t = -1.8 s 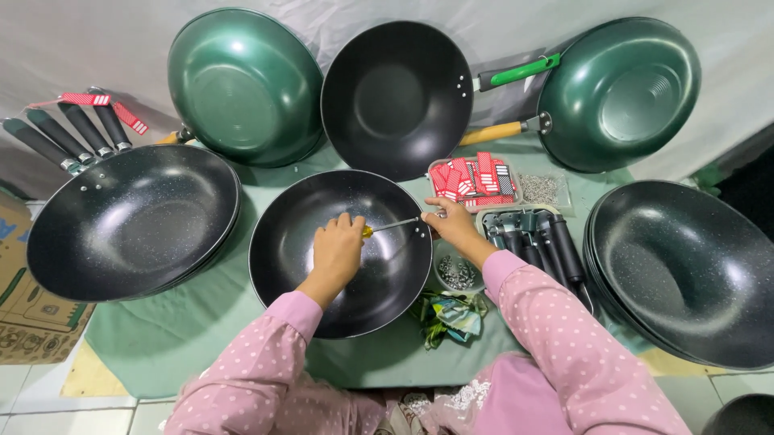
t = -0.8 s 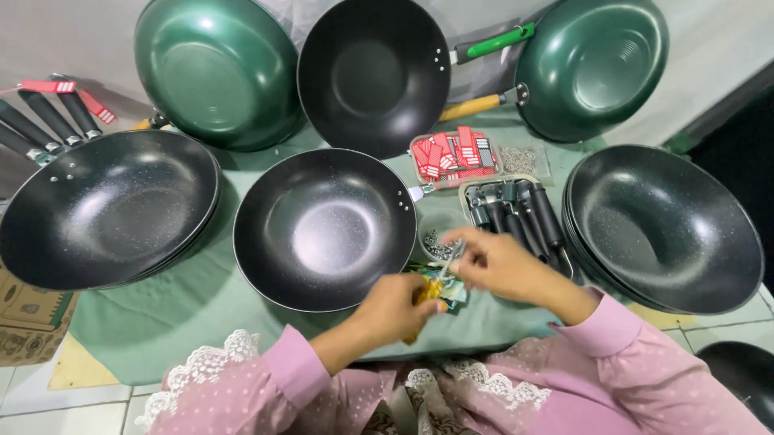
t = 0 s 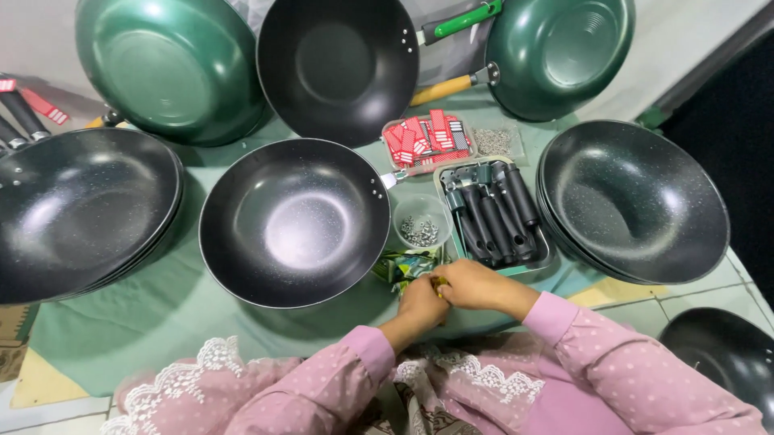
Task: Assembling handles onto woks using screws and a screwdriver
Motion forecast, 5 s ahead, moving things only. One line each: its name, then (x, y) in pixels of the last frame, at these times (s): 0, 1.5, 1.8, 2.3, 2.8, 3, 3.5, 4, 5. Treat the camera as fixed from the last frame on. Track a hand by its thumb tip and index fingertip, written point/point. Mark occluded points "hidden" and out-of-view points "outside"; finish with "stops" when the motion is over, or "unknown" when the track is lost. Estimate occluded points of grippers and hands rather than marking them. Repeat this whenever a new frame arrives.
yellow-handled screwdriver: (438, 284) hidden (458, 269) stops
black wok handle: hidden (503, 185) (492, 189) (455, 165) (358, 195) (346, 194) (348, 179) (347, 197) (354, 199)
left hand: (449, 293)/(438, 290) (492, 272)/(481, 245) (472, 251)/(463, 228) (448, 207)/(433, 176) (355, 227)/(348, 201) (337, 220)/(332, 195) (321, 202)/(312, 177) (345, 203)/(340, 170) (353, 205)/(341, 175)
right hand: (439, 288)/(437, 280) (483, 219)/(496, 202) (481, 188)/(499, 175) (450, 147)/(463, 111) (365, 206)/(370, 162) (354, 210)/(355, 168) (375, 192)/(382, 158) (349, 224)/(344, 202) (353, 221)/(349, 194)

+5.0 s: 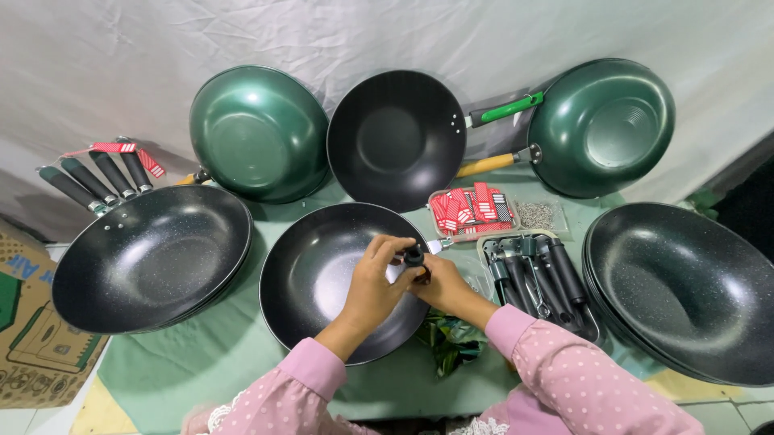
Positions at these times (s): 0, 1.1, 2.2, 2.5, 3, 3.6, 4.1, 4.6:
black wok handle: (416, 262) (414, 243) (490, 234) (498, 240) (497, 240) (498, 238) (497, 246) (499, 245)
left hand: (420, 269)/(413, 242) (393, 233)/(384, 227) (433, 279)/(428, 264) (454, 268)/(447, 245) (462, 261)/(458, 245) stops
right hand: (409, 282)/(406, 257) (428, 259)/(422, 233) (482, 243)/(488, 223) (492, 251)/(492, 232) (493, 252)/(497, 234) (500, 250)/(493, 230) (500, 254)/(490, 238) (503, 254)/(490, 237)

